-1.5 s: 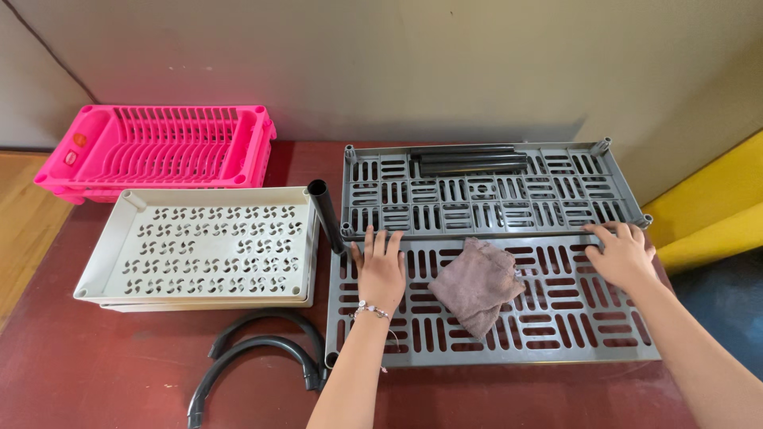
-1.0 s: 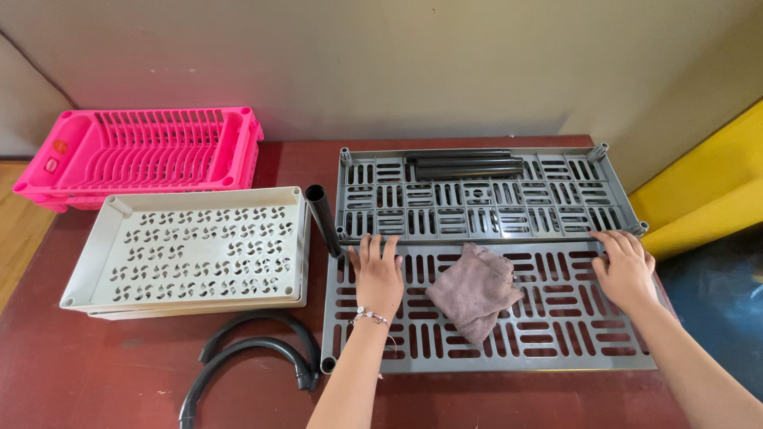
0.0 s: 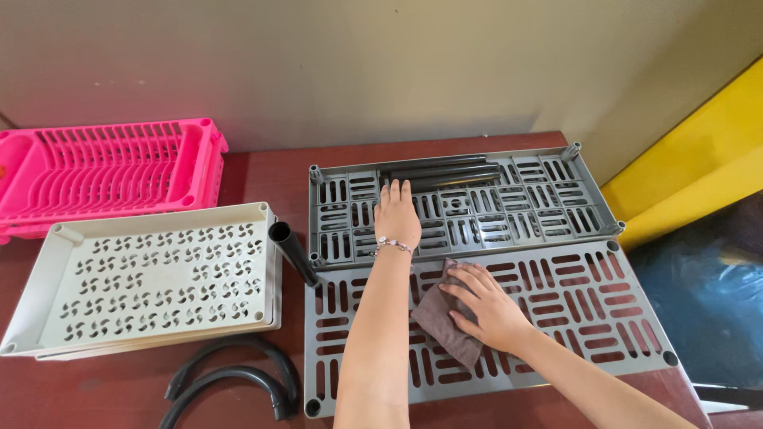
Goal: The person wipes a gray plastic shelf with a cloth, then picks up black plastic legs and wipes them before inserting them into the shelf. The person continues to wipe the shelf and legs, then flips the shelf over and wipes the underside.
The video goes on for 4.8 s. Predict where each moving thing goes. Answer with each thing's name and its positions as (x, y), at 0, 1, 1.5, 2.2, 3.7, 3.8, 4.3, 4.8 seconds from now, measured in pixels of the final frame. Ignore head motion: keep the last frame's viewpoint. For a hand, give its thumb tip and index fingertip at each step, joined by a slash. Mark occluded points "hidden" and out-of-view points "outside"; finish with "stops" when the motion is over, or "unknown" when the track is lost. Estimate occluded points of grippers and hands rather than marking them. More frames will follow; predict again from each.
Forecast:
mauve cloth: (451, 315) (521, 275) (443, 307) (445, 302) (472, 301) (465, 303) (465, 298) (443, 301)
black plastic leg: (446, 180) (431, 301) (430, 311) (419, 322) (424, 329) (419, 328) (417, 332) (410, 326)
left hand: (405, 208)/(404, 180) (395, 308)/(394, 293) (402, 326)/(396, 308) (401, 336)/(388, 313) (392, 337)/(385, 315) (386, 337)/(381, 295) (374, 340)/(390, 285) (381, 329)/(395, 304)
right hand: (453, 314)/(444, 285) (547, 255)/(534, 244) (441, 327)/(434, 283) (452, 314)/(446, 278) (472, 312)/(475, 273) (457, 318)/(457, 279) (470, 310)/(469, 278) (449, 323)/(434, 289)

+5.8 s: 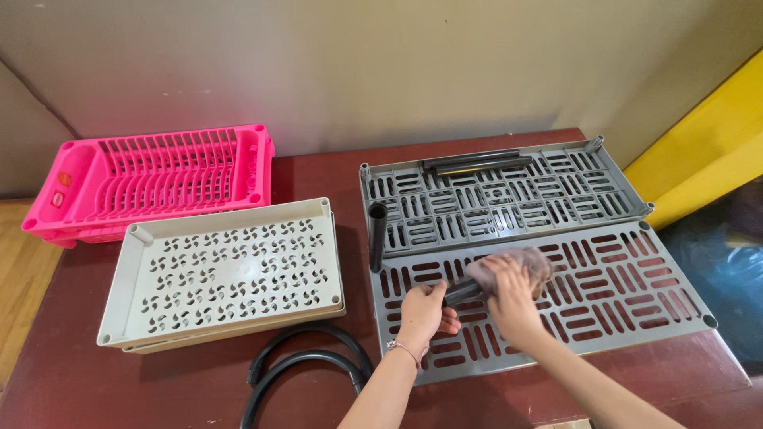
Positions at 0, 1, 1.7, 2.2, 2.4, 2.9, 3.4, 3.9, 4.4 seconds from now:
mauve cloth: (510, 269) (521, 274) (523, 275) (573, 262) (574, 261) (575, 260) (574, 252) (540, 254) (538, 252)
black plastic leg: (486, 284) (478, 270) (714, 216) (703, 195) (687, 196) (694, 192) (702, 192) stops
left hand: (441, 282)/(448, 294) (454, 245)/(453, 224) (547, 292)/(560, 275) (603, 284)/(614, 267) (601, 283)/(613, 268) (604, 284)/(614, 267) (567, 255)/(568, 236) (496, 216)/(491, 203) (453, 193)/(446, 167)
right hand: (497, 296)/(487, 262) (499, 310)/(493, 263) (668, 237)/(665, 226) (665, 220)/(661, 208) (655, 221)/(656, 209) (643, 222)/(661, 204) (600, 252)/(627, 222) (544, 266)/(529, 242) (544, 265)/(526, 244)

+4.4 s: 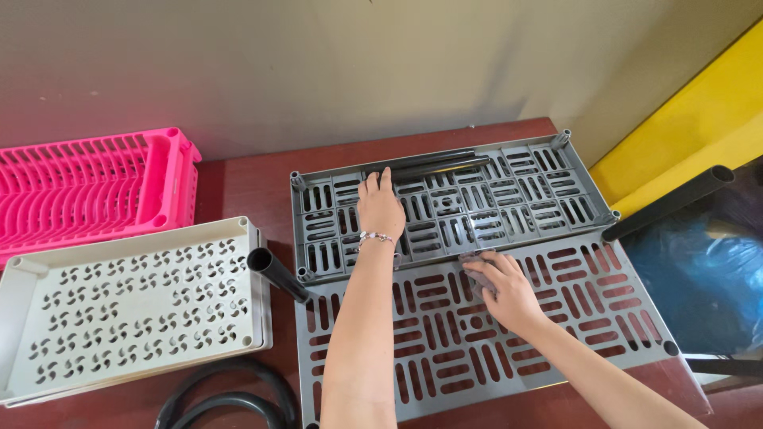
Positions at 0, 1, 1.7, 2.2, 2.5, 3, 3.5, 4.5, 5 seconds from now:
mauve cloth: (482, 273) (533, 238) (468, 294) (485, 279) (411, 317) (479, 284) (477, 293) (456, 303) (483, 297)
black plastic leg: (434, 169) (470, 273) (463, 293) (442, 310) (449, 301) (442, 308) (439, 317) (437, 323) (438, 327)
left hand: (394, 201)/(386, 171) (435, 302)/(433, 283) (414, 326)/(415, 310) (399, 335)/(403, 315) (399, 327)/(388, 310) (400, 329)/(394, 315) (398, 340)/(386, 313) (379, 340)/(391, 305) (389, 344)/(395, 323)
right hand: (488, 287)/(468, 265) (535, 272)/(552, 220) (464, 327)/(453, 280) (493, 306)/(480, 268) (415, 354)/(393, 313) (476, 309)/(465, 268) (484, 319)/(476, 283) (450, 329)/(437, 294) (486, 319)/(476, 285)

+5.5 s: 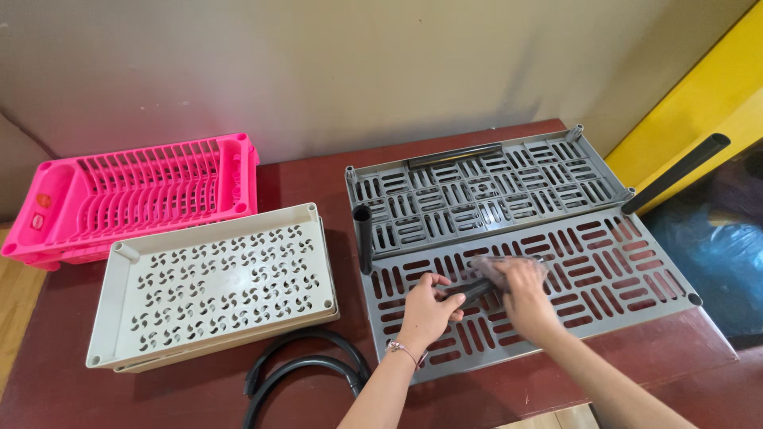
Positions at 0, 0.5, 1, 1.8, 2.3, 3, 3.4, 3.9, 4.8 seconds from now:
mauve cloth: (507, 271) (520, 264) (550, 268) (550, 268) (550, 268) (550, 268) (547, 274) (517, 269) (516, 249)
black plastic leg: (489, 280) (467, 276) (546, 283) outside outside (762, 282) stops
left hand: (461, 297)/(450, 285) (428, 269)/(423, 258) (526, 241)/(513, 227) (635, 326)/(649, 295) (633, 324)/(649, 295) (613, 312)/(623, 291) (542, 281)/(547, 268) (459, 222)/(449, 199) (426, 182)/(427, 170)
right hand: (514, 292)/(500, 265) (527, 283)/(520, 242) (551, 302)/(542, 277) outside (737, 283)/(748, 266) outside (676, 231)/(717, 218) (510, 277)/(509, 252) (514, 261)/(513, 241)

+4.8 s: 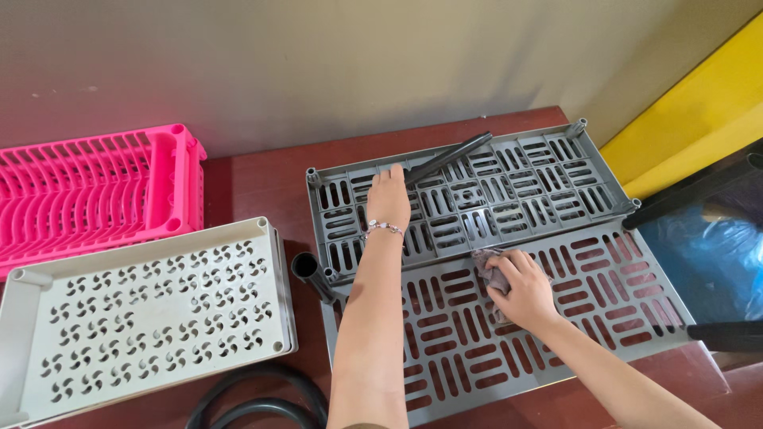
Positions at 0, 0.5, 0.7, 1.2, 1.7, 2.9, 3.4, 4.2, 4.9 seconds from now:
mauve cloth: (495, 274) (597, 245) (545, 281) (590, 298) (521, 325) (564, 280) (567, 281) (559, 292) (571, 287)
black plastic leg: (445, 158) (512, 249) (523, 306) (525, 322) (534, 312) (521, 306) (516, 302) (508, 312) (515, 312)
left hand: (395, 188)/(398, 174) (466, 282)/(462, 263) (485, 321)/(481, 297) (484, 345)/(477, 327) (485, 352)/(479, 334) (489, 342)/(472, 318) (478, 333)/(465, 311) (463, 341)/(462, 311) (479, 338)/(458, 307)
right hand: (492, 288)/(492, 266) (603, 242)/(603, 226) (545, 294)/(551, 265) (587, 317)/(589, 277) (533, 360)/(508, 325) (555, 299)/(546, 264) (565, 308)/(555, 269) (553, 314)/(547, 280) (565, 315)/(561, 274)

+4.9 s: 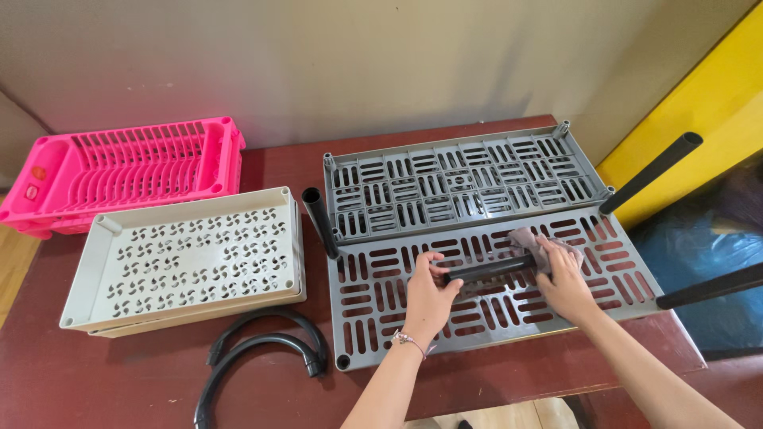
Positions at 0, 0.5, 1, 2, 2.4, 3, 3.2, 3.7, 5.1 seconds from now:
mauve cloth: (546, 250) (486, 272) (495, 277) (486, 270) (544, 257) (547, 258) (507, 271) (538, 278) (483, 317)
black plastic leg: (495, 268) (497, 268) (501, 277) (500, 274) (498, 278) (502, 275) (509, 274) (465, 287) (346, 341)
left hand: (460, 282)/(443, 256) (456, 280)/(441, 271) (455, 297)/(447, 270) (454, 279)/(438, 267) (456, 273)/(450, 281) (468, 289)/(456, 275) (471, 292)/(459, 276) (426, 288)/(414, 274) (337, 353)/(338, 323)
right hand: (541, 275)/(537, 238) (490, 301)/(470, 264) (484, 310)/(468, 273) (495, 302)/(471, 266) (537, 282)/(536, 243) (547, 280)/(536, 246) (508, 296)/(492, 262) (557, 284)/(540, 254) (358, 365)/(362, 358)

